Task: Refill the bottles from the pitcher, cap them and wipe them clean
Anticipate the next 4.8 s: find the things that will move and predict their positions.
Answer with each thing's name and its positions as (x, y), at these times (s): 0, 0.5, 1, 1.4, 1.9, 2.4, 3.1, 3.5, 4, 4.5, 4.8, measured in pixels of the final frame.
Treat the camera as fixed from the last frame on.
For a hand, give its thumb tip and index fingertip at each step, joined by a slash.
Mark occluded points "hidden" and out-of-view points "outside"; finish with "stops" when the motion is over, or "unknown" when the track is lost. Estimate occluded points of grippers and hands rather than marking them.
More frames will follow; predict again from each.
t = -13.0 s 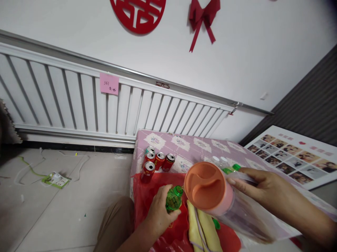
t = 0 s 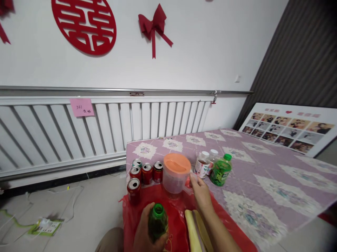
green bottle cap: (220, 231) (220, 231) (220, 231) (219, 231) (223, 229) (209, 234) (180, 220) (156, 211) stops
right hand: (190, 174)/(188, 178) (222, 218)/(222, 213) (221, 230)/(217, 222) (216, 233)/(209, 223) (216, 227)/(214, 222) (203, 231)/(201, 223) (178, 220)/(176, 208) (159, 211)/(154, 200) (158, 212)/(149, 203) (158, 210)/(155, 201) (156, 210)/(155, 195)

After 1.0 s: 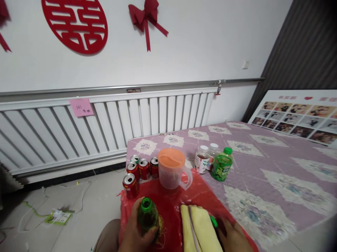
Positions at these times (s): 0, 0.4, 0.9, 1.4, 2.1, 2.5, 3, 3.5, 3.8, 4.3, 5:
green bottle cap: (214, 222) (214, 226) (216, 224) (202, 229) (162, 213) (137, 204) (136, 203) (139, 202) stops
right hand: (219, 225)/(216, 217) (213, 228)/(207, 218) (211, 222)/(210, 217) (198, 226)/(197, 218) (165, 213)/(165, 202) (146, 204)/(141, 194) (145, 205)/(137, 196) (146, 203)/(144, 194) (143, 203)/(145, 189) (143, 202)/(144, 194) (143, 204)/(148, 195)

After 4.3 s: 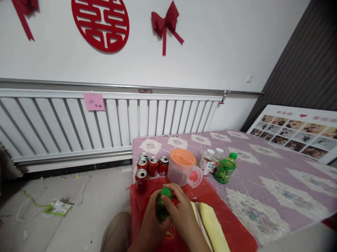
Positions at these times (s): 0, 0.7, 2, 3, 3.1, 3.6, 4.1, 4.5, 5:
right hand: (164, 195)/(162, 187) (163, 197)/(166, 189) (166, 198)/(164, 185) (167, 194)/(162, 187) (166, 195)/(162, 188) (166, 196)/(163, 188) (164, 196)/(166, 194) (165, 196)/(163, 181) (161, 197)/(165, 186)

